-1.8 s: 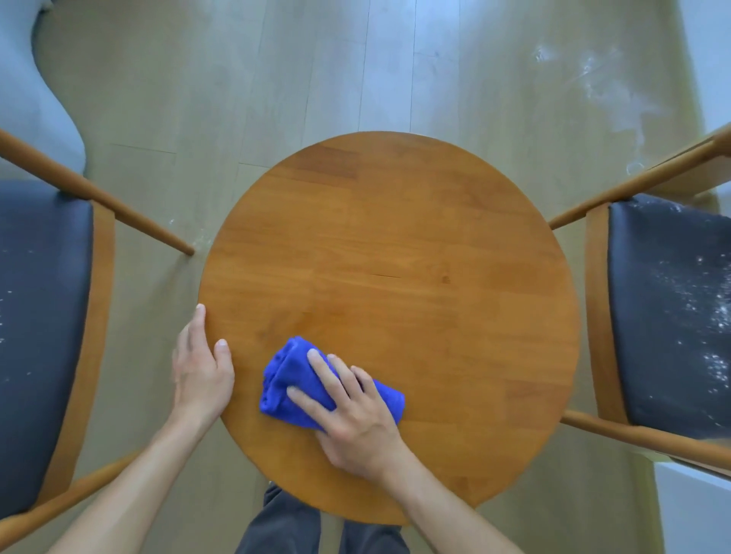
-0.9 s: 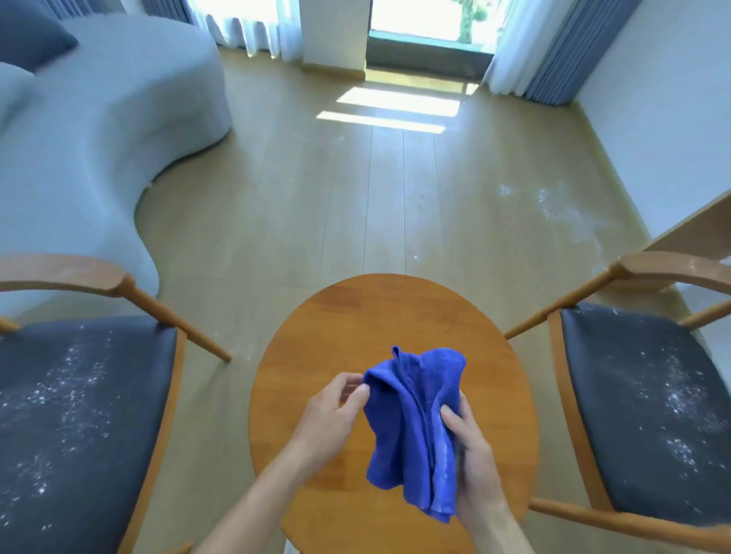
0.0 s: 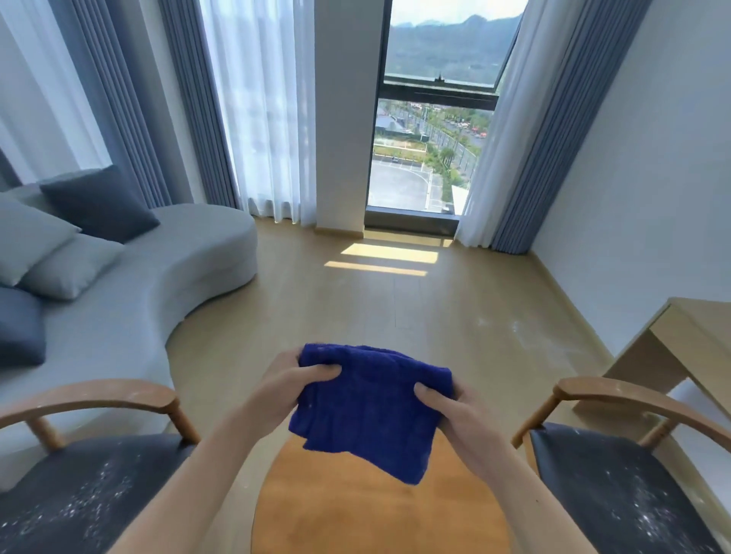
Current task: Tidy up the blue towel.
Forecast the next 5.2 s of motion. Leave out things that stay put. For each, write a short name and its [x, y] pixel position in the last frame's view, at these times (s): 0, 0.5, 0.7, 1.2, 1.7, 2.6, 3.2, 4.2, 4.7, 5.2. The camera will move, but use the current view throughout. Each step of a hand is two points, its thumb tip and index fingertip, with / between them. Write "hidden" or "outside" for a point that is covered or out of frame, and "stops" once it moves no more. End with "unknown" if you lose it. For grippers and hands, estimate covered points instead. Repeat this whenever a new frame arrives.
blue towel: [371, 408] [376, 405] [362, 404] [330, 390] [397, 448] [419, 412] [379, 405] [365, 384] [369, 386] [380, 408]
left hand: [343, 372]/[350, 356] [327, 378]/[352, 365] [336, 358]/[362, 353] [334, 304]/[351, 306] [321, 414]/[321, 421] [375, 409]/[382, 396] [309, 349]/[303, 340] [241, 345]/[237, 342] [238, 357]/[245, 363] [308, 378]/[316, 384]
right hand: [409, 386]/[405, 373] [426, 370]/[414, 356] [425, 354]/[404, 350] [375, 407]/[360, 392] [395, 372]/[387, 366] [423, 356]/[412, 353] [452, 419]/[441, 412] [453, 366]/[447, 372] [463, 357]/[456, 367] [443, 369]/[444, 377]

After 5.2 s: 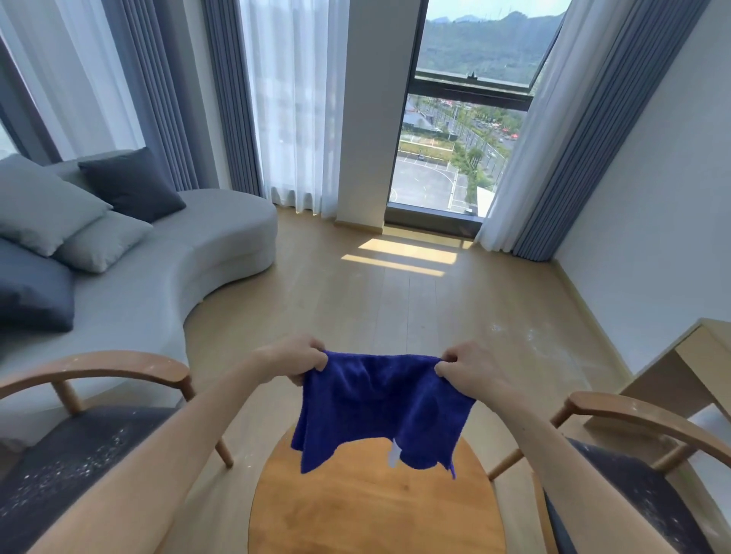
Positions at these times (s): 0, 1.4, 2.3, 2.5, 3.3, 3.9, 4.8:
blue towel: [383, 402] [387, 394] [381, 398] [393, 394] [402, 390] [383, 405] [392, 398]
left hand: [314, 366]/[322, 373] [376, 347]/[391, 342] [382, 336]/[397, 339] [370, 363]/[378, 351] [376, 397]/[374, 401] [343, 362]/[354, 365] [359, 362]/[354, 365]
right hand: [450, 369]/[450, 378] [417, 357]/[412, 336] [387, 342]/[412, 331] [427, 349]/[433, 328] [440, 352]/[437, 340] [450, 383]/[431, 378] [425, 366]/[427, 370]

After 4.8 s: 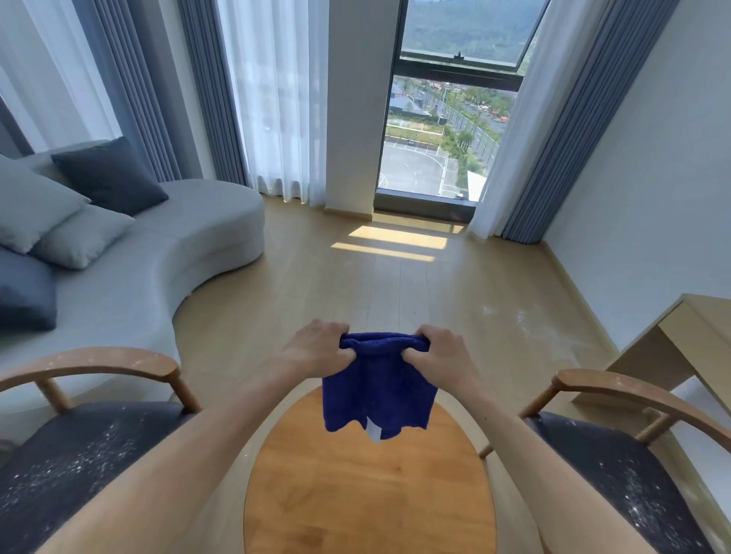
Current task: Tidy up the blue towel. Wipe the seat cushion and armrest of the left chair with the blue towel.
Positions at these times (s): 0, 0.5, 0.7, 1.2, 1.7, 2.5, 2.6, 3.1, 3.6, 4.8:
blue towel: [378, 383] [370, 381] [377, 355] [341, 377] [235, 396] [49, 547] [35, 536] [51, 483] [116, 406] [74, 481]
left hand: [344, 348]/[339, 352] [364, 336]/[369, 345] [358, 341]/[377, 343] [345, 349]/[346, 329] [205, 349]/[223, 336] outside outside outside [29, 435]/[46, 413] [41, 445]/[58, 423]
right hand: [410, 350]/[412, 354] [380, 354]/[384, 347] [371, 359]/[385, 332] [348, 362]/[355, 328] [239, 402]/[233, 369] [62, 539]/[48, 533] [50, 526]/[38, 523] [58, 487]/[62, 469] [123, 437]/[122, 409] [73, 495]/[68, 470]

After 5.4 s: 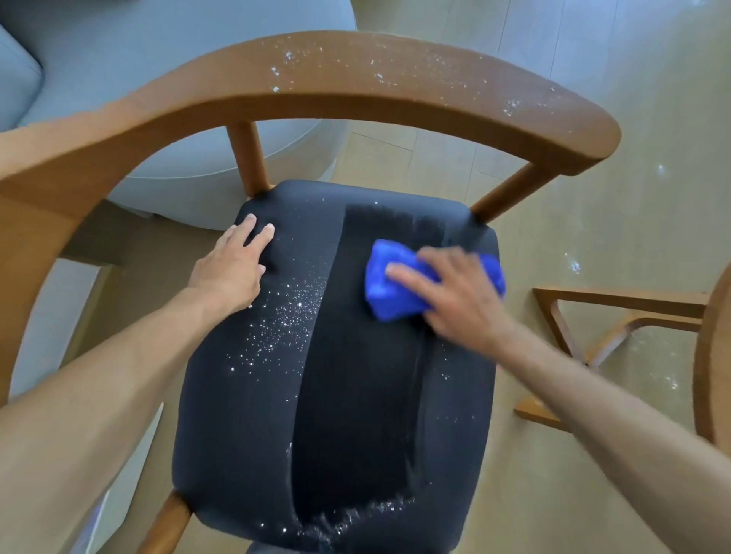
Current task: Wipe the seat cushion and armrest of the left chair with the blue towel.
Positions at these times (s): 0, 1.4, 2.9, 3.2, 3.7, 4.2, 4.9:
blue towel: [413, 280] [441, 249] [252, 433] [288, 451] [392, 200] [235, 276] [406, 295]
left hand: [258, 259]/[266, 221] [257, 261]/[265, 222] [216, 270]/[254, 227] [246, 187]/[260, 175] [154, 138]/[112, 109] [157, 136]/[110, 120] [115, 189]/[109, 88]
right hand: [431, 292]/[398, 260] [438, 272]/[441, 228] [257, 459]/[221, 433] [285, 466]/[264, 470] [392, 219]/[391, 172] [242, 299]/[217, 263] [417, 327]/[387, 277]

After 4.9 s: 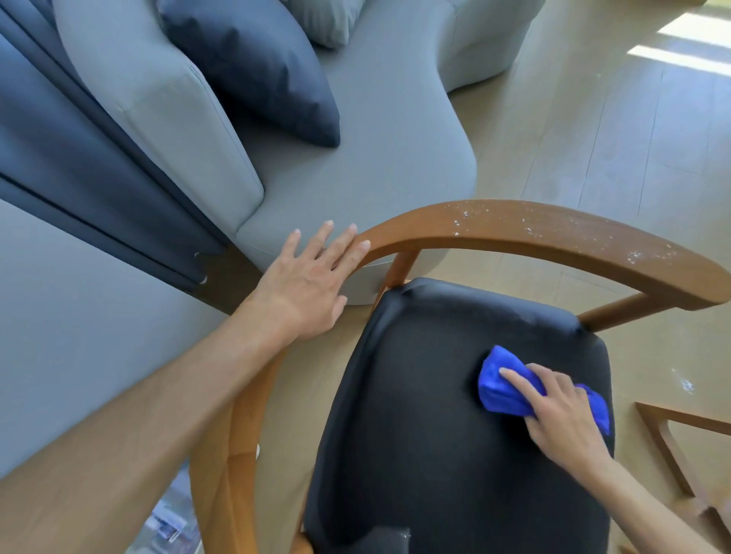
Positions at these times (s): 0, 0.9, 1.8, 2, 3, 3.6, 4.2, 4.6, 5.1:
blue towel: [525, 388] outside [564, 389] [454, 455] [605, 403] [389, 333] [409, 479] [588, 341] [399, 319]
left hand: [351, 287]/[366, 232] [348, 285]/[367, 232] [344, 285]/[366, 234] [343, 286]/[367, 233] [333, 282]/[368, 233] stops
right hand: [535, 419]/[509, 370] outside [562, 411]/[568, 374] [456, 489]/[446, 450] [607, 403]/[633, 380] [394, 365]/[385, 334] [423, 497]/[400, 502] [586, 353]/[592, 318] [399, 352]/[390, 322]

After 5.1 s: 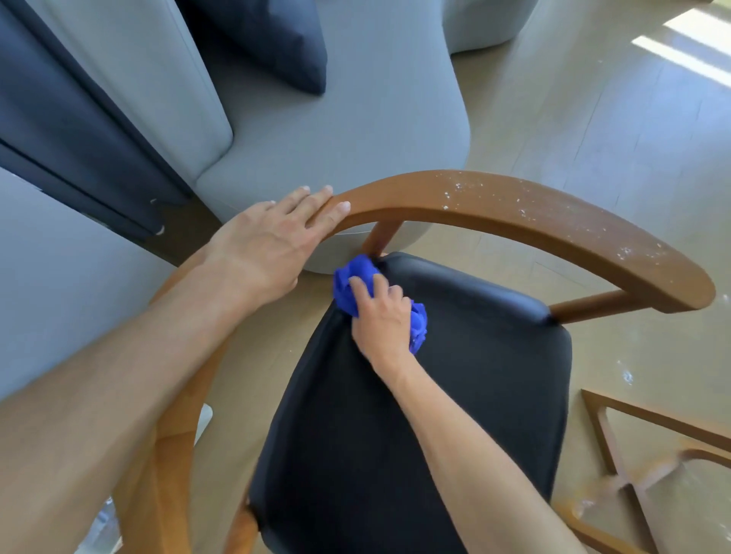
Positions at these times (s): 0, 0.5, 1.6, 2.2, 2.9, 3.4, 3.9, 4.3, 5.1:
blue towel: [371, 295] [370, 463] [463, 490] hidden hidden hidden hidden hidden hidden
left hand: [299, 244]/[350, 189] [295, 246]/[346, 191] [350, 301]/[350, 255] unknown
right hand: [368, 329]/[361, 297] [380, 477]/[350, 468] [464, 476]/[483, 441] unknown

